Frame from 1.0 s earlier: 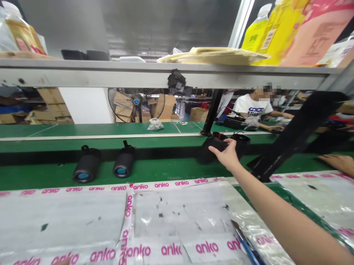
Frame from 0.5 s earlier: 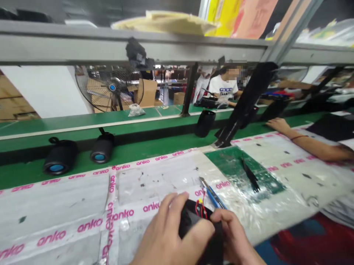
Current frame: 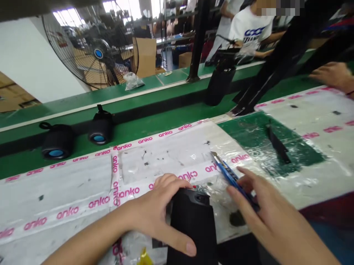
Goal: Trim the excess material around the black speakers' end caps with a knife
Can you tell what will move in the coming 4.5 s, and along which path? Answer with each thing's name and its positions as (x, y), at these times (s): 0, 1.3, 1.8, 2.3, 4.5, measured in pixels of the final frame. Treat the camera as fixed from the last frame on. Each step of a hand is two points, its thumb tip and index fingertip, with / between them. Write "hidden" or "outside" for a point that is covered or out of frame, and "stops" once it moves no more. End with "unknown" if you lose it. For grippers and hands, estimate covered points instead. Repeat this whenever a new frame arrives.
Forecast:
black cylindrical speaker with exposed wires: (193, 227) (186, 234) (185, 232) (185, 238) (176, 241)
blue utility knife: (232, 179) hidden hidden (233, 228) hidden
left hand: (196, 264)/(192, 190) outside/(179, 213) outside/(183, 213) outside/(186, 214) outside/(175, 205)

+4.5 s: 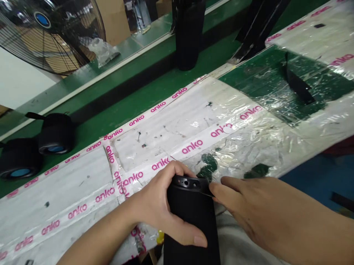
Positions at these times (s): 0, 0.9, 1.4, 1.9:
black cylindrical speaker with exposed wires: (191, 218) (186, 217) (187, 223) (196, 232)
blue utility knife: hidden (223, 196) (228, 202) (234, 210)
left hand: (197, 262)/(184, 182) outside/(184, 187) (201, 244)/(186, 186) (206, 231)/(189, 185)
right hand: (232, 203)/(210, 188) (239, 212)/(205, 194) (247, 198)/(220, 197) (212, 204)/(208, 196)

